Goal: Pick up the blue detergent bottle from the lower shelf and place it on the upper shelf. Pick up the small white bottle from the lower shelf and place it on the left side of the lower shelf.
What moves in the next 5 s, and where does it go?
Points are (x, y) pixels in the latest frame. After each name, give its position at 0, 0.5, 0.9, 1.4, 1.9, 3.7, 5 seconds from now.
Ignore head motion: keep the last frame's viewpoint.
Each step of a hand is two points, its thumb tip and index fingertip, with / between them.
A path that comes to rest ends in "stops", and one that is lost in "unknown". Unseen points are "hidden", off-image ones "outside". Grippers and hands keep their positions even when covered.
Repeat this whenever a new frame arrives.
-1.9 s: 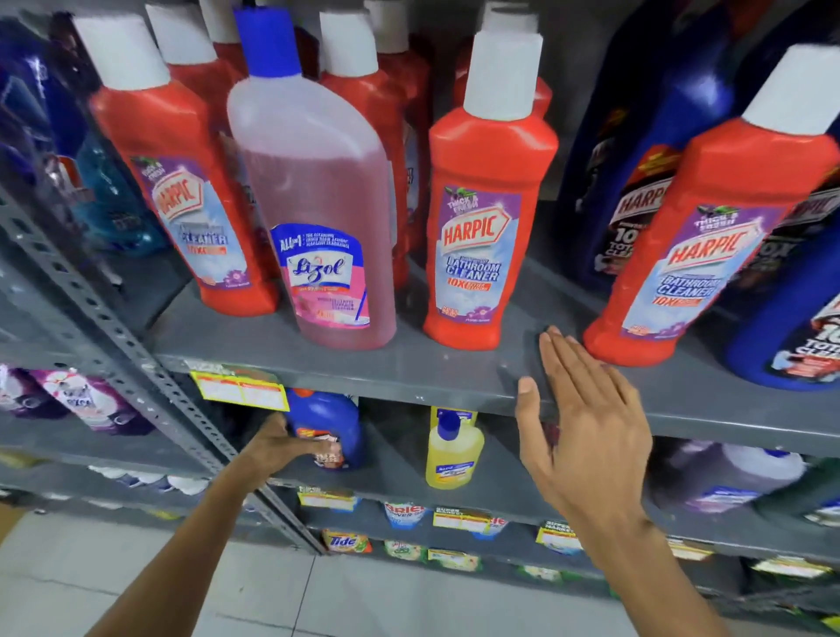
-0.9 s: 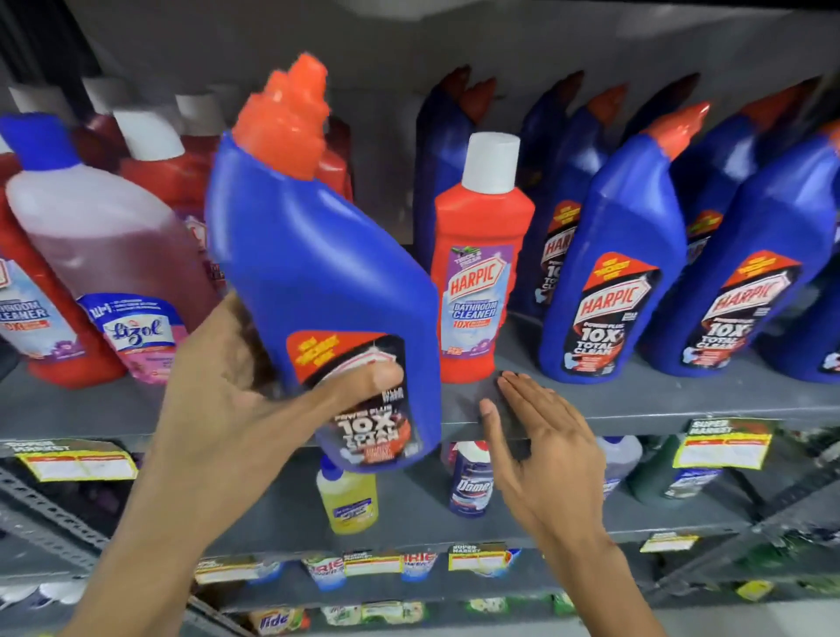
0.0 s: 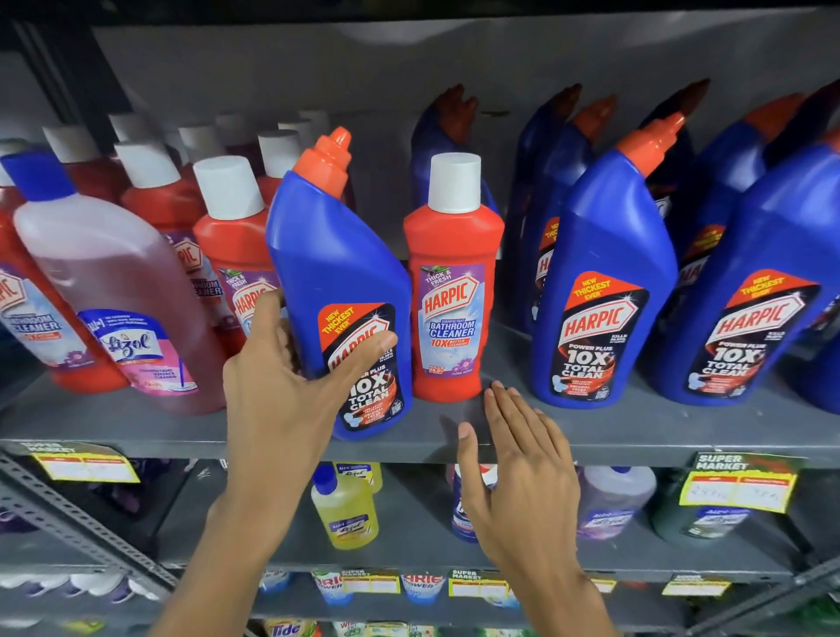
small blue and white Domex bottle: (469, 502) (469, 502) (469, 502) (469, 502) (469, 502) (462, 503) (211, 499)
left hand: (386, 342)/(330, 301) (358, 410)/(309, 357) (360, 415)/(311, 355) (360, 426)/(311, 368) (403, 581)/(372, 576) (480, 537)/(478, 500) (226, 523)/(222, 485)

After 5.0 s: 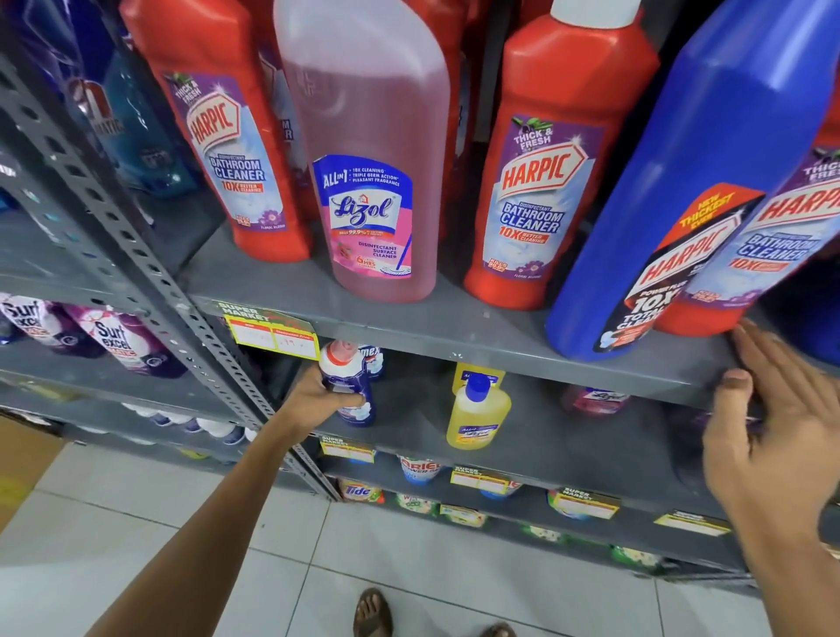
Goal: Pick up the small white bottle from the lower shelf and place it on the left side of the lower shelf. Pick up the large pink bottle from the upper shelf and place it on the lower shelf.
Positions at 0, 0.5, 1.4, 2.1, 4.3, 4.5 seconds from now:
large pink Lizol bottle: (370, 138) (370, 138) (370, 138) (370, 138) (325, 149) (420, 249)
left hand: (362, 408)/(354, 373) (361, 409)/(351, 373) (378, 407)/(354, 390) (377, 411)/(352, 389) (401, 274)/(358, 189) unknown
right hand: (744, 377)/(739, 336) (746, 378)/(744, 339) (744, 378)/(744, 335) (743, 378)/(744, 335) (460, 375)/(473, 328) unknown

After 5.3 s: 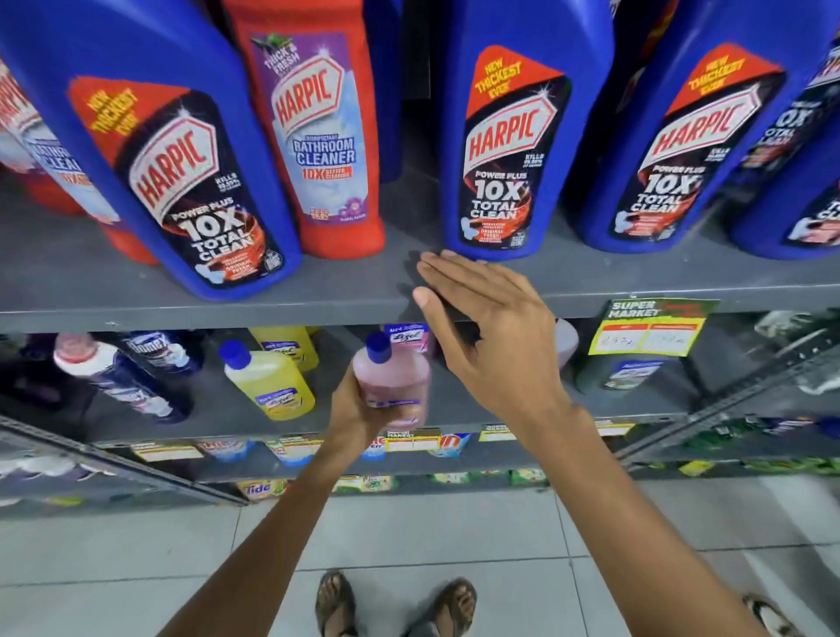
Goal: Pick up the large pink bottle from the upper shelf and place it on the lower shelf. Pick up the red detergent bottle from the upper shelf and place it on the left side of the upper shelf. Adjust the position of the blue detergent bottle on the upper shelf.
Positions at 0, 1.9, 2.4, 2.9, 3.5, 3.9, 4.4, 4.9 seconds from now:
blue Harpic bottle with orange cap: (164, 138) (164, 138) (164, 138) (164, 138) (164, 138) (164, 138) (164, 138) (136, 77)
red Harpic bottle with white cap: (315, 112) (330, 95) (44, 111) outside outside outside outside outside
left hand: (409, 415)/(376, 366) (369, 92)/outside unknown
right hand: (433, 289)/(435, 266) (429, 294)/(430, 269) (416, 303)/(422, 260) (35, 373)/(34, 294) (56, 299)/(99, 261) (63, 298)/(101, 262) (89, 345)/(112, 306) (368, 277)/(403, 243)

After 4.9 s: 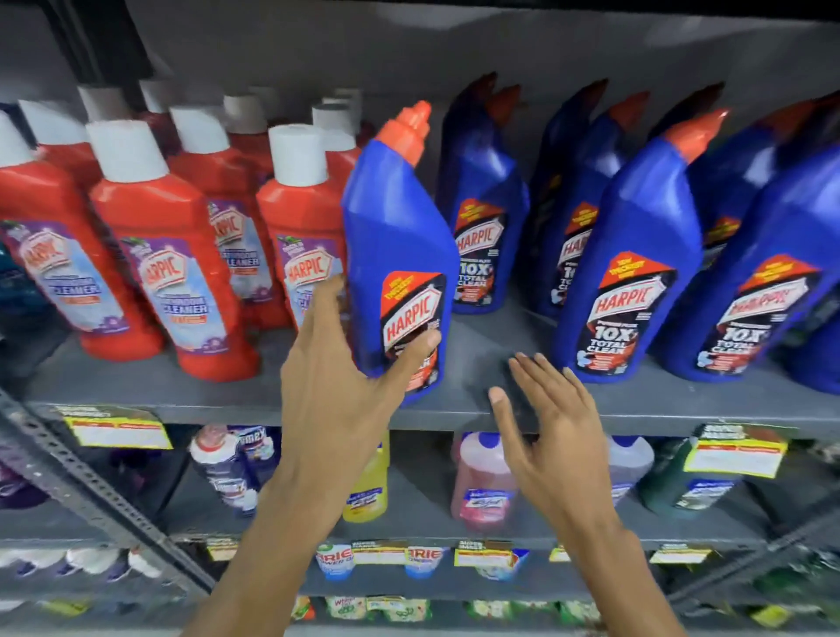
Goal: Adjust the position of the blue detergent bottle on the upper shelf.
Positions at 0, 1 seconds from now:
blue Harpic bottle with orange cap: (399, 263) (487, 256)
left hand: (432, 333)/(362, 285) (481, 331)/(442, 274)

